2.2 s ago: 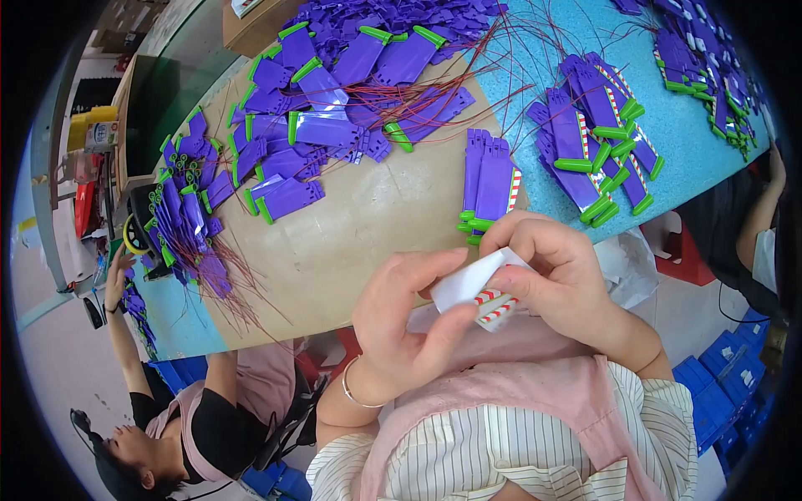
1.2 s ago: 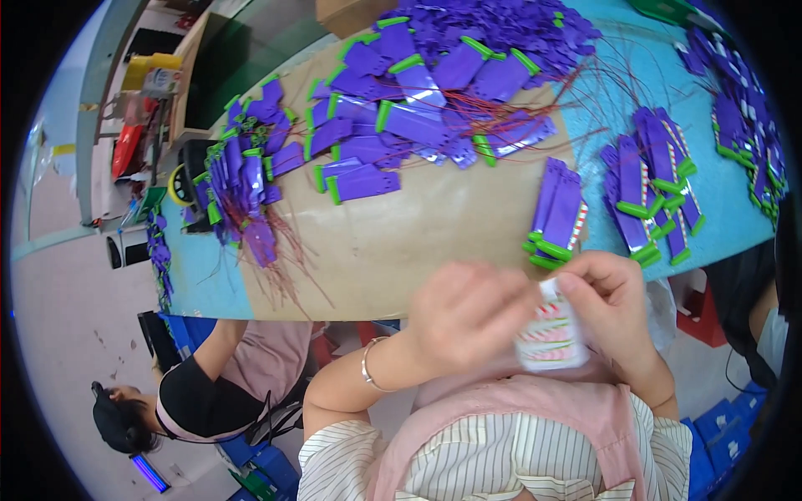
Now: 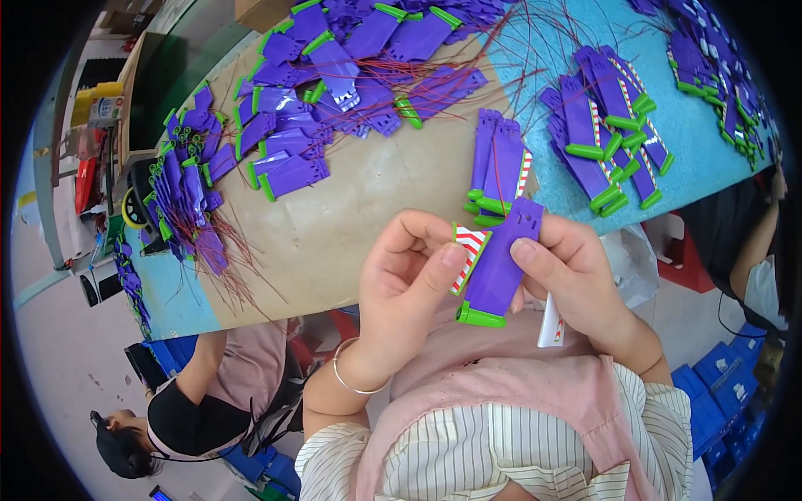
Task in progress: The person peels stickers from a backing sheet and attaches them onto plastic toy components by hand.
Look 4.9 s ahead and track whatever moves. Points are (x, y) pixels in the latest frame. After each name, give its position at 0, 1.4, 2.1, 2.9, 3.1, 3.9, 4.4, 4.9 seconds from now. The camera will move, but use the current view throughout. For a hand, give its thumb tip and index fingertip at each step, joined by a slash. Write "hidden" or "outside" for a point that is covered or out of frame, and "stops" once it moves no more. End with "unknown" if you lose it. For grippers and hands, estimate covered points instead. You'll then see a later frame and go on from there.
white sticker backing sheet: (551, 321) (553, 326) (541, 317) (507, 269) (512, 305) (543, 312) (531, 332) (539, 333)
purple toy wing with green tip: (501, 263) (482, 258) (510, 243) (502, 175) stops
purple toy wing with green tip: (294, 175) (294, 175) (294, 175) (294, 175) (294, 175) (294, 175) (476, 259) (490, 274)
red-and-white striped sticker: (467, 254) (491, 253) (495, 275) (525, 176) stops
red-and-white striped sticker: hidden hidden hidden hidden (488, 269) (233, 144) (318, 193) (462, 279)
left hand: (453, 245)/(450, 234) (461, 271)/(447, 260) (481, 272)/(482, 236) (470, 259)/(471, 239) (494, 276)/(488, 249) (292, 187)/(250, 148) (442, 274)/(423, 234) (453, 278)/(442, 259)
right hand: (514, 245)/(496, 257) (550, 253)/(530, 228) (542, 267)/(533, 248) (522, 258)/(511, 231) (510, 269)/(507, 258) (529, 258)/(513, 262) (498, 258)/(475, 247) (503, 256)/(487, 270)

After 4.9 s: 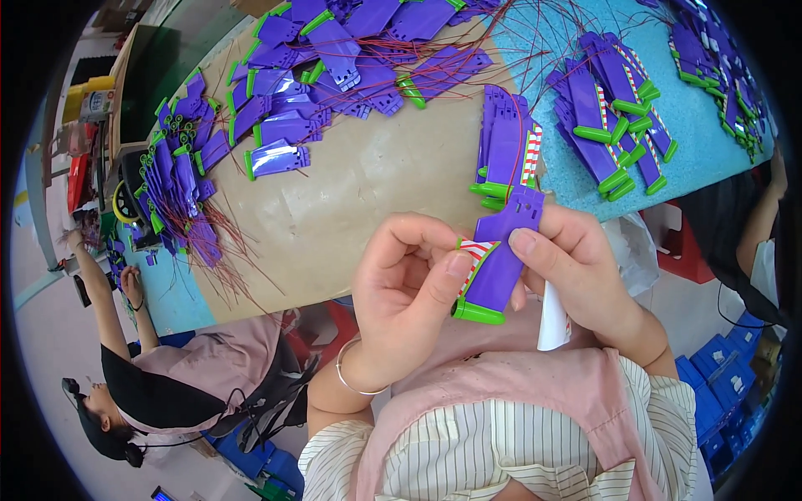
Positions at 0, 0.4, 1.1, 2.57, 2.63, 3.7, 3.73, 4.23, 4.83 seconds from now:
white sticker backing sheet: (553, 318) (552, 318) (534, 329) (591, 282) (587, 283) (495, 287) (490, 274) (526, 323) (548, 322)
purple toy wing with green tip: (500, 257) (502, 253) (498, 256) (515, 147) stops
purple toy wing with green tip: (277, 159) (277, 159) (277, 159) (277, 159) (277, 159) (277, 159) (277, 159) (302, 180) (497, 255)
red-and-white striped sticker: (474, 261) (475, 259) (452, 271) (541, 153) stops
red-and-white striped sticker: hidden hidden hidden hidden hidden (504, 340) (493, 332) (475, 299) (450, 257)
left hand: (462, 261)/(450, 241) (460, 258)/(448, 239) (484, 256)/(458, 179) (521, 226)/(520, 161) (526, 235)/(529, 176) (463, 327)/(485, 323) (436, 300)/(455, 290) (305, 195)/(275, 160) (438, 245)/(432, 231)
right hand: (513, 237)/(496, 253) (512, 236)/(505, 260) (506, 276)/(485, 267) (587, 204)/(574, 157) (582, 205)/(575, 168) (515, 243)/(505, 245) (518, 247)/(505, 246) (518, 247)/(488, 253) (515, 240)/(490, 249)

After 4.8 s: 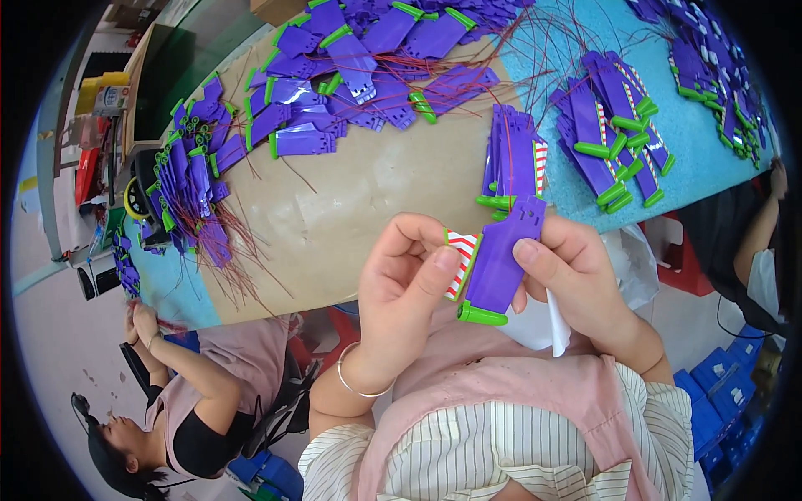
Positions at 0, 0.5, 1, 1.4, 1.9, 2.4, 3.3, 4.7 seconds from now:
white sticker backing sheet: (549, 323) (551, 323) (538, 332) (563, 321) (552, 326) (597, 299) (533, 289) (549, 303)
purple toy wing with green tip: (503, 261) (504, 260) (498, 266) (490, 262) (518, 253) (530, 224) (561, 141) (561, 141)
red-and-white striped sticker: (461, 259) (475, 268) (453, 284) (478, 286) (510, 287) (542, 245) (574, 142) (574, 142)
left hand: (449, 250)/(442, 238) (467, 265)/(453, 251) (488, 271)/(462, 211) (465, 276)/(454, 256) (498, 298)/(498, 258) (527, 281)/(524, 216) (511, 262)/(505, 250) (298, 162)/(278, 133)
right hand: (519, 247)/(496, 256) (512, 249)/(502, 265) (508, 283)/(490, 276) (544, 260)/(524, 242) (536, 279)/(540, 260) (603, 225)/(582, 156) (532, 255)/(530, 245) (504, 226)/(482, 228)

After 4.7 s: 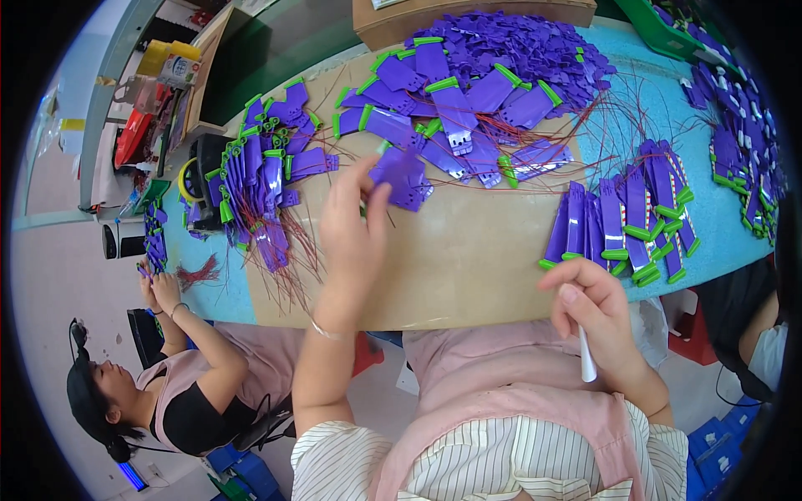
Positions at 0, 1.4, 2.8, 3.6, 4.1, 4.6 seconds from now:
white sticker backing sheet: (586, 354) (592, 370) (626, 365) hidden hidden hidden
purple toy wing with green tip: (397, 172) (568, 306) (607, 300) (587, 222) (634, 208) (660, 199)
red-and-white striped sticker: hidden (561, 298) (619, 322) (593, 226) (652, 216) (670, 198)
pile of stickered purple wings: (645, 215) (645, 215) (645, 215) (645, 215) (658, 213) (664, 208)
left hand: (384, 192)/(374, 161) (538, 311)/(529, 280) (566, 339)/(582, 305) (538, 286)/(557, 238) (607, 281)/(635, 236) (574, 187)/(590, 147)
right hand: (563, 289)/(544, 288) (564, 317)/(550, 311) (624, 309)/(624, 259) (656, 306)/(651, 302) (681, 195)/(680, 180) (620, 287)/(622, 282)

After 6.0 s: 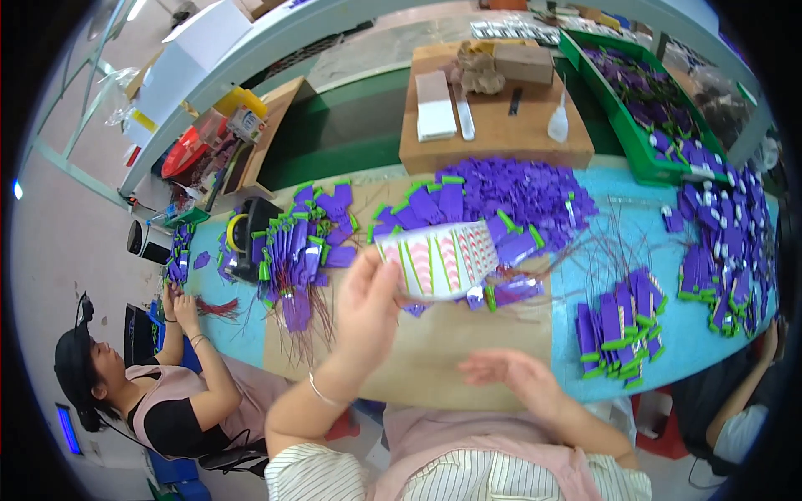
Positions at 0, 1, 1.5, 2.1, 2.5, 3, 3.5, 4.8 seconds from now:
white sticker backing sheet: (437, 261) (492, 401) (500, 401) (512, 403) (526, 423) (529, 442) stops
purple toy wing with green tip: (403, 292) (403, 292) (403, 292) (403, 292) (403, 292) (512, 396) (511, 405) (524, 400)
red-and-white striped sticker: hidden (487, 392) (496, 392) (507, 429) (378, 256) (490, 389) (499, 402) (509, 394)
left hand: (389, 259)/(403, 254) (486, 398)/(493, 382) (502, 399)/(502, 388) (494, 425)/(500, 421) (387, 304)/(385, 264) (484, 396)/(485, 380) (495, 395)/(493, 384) (496, 405)/(497, 392)
right hand: (509, 362)/(482, 353) (509, 397)/(504, 390) (518, 397)/(519, 384) (526, 384)/(527, 381) (540, 380)/(529, 385) (521, 398)/(508, 395) (523, 394)/(512, 404) (539, 403)/(527, 398)

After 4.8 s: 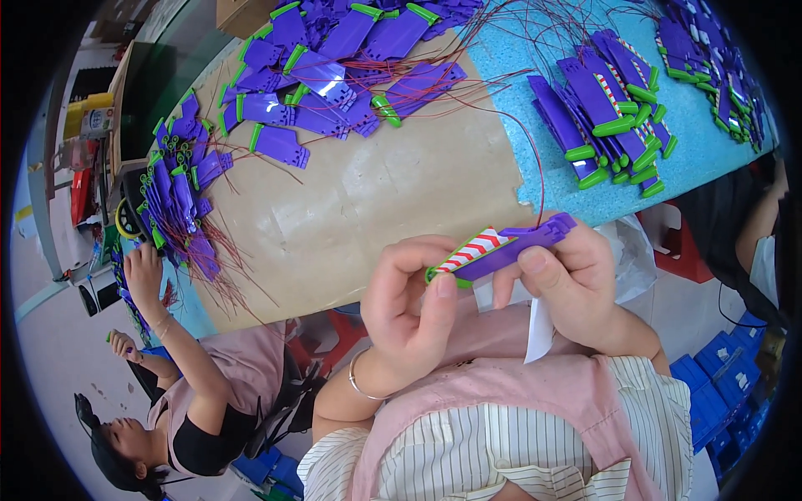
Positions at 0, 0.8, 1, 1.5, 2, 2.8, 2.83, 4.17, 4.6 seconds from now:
white sticker backing sheet: (539, 329) (532, 332) (559, 316) (531, 276) (483, 260) (512, 302) (521, 302) (543, 316) (547, 319)
purple toy wing with green tip: (501, 253) (500, 240) (519, 232) (479, 168) stops
purple toy wing with green tip: (279, 145) (279, 145) (279, 145) (279, 145) (279, 145) (279, 145) (281, 148) (482, 254) (482, 253)
red-and-white striped sticker: (469, 252) (480, 275) (524, 257) (498, 170) stops
red-and-white striped sticker: hidden hidden hidden hidden (473, 254) (258, 109) (256, 110) (450, 254) (453, 260)
left hand: (455, 276)/(449, 252) (483, 273)/(476, 236) (500, 283)/(486, 234) (507, 286)/(497, 258) (474, 263)/(470, 244) (272, 158)/(264, 116) (270, 156)/(262, 116) (435, 247)/(427, 232) (438, 254)/(428, 239)
right hand: (526, 257)/(502, 251) (531, 266)/(525, 251) (558, 231)/(546, 170) (529, 217)/(526, 166) (497, 251)/(495, 238) (520, 253)/(510, 259) (519, 255)/(507, 262) (495, 233)/(481, 256) (499, 233)/(481, 253)

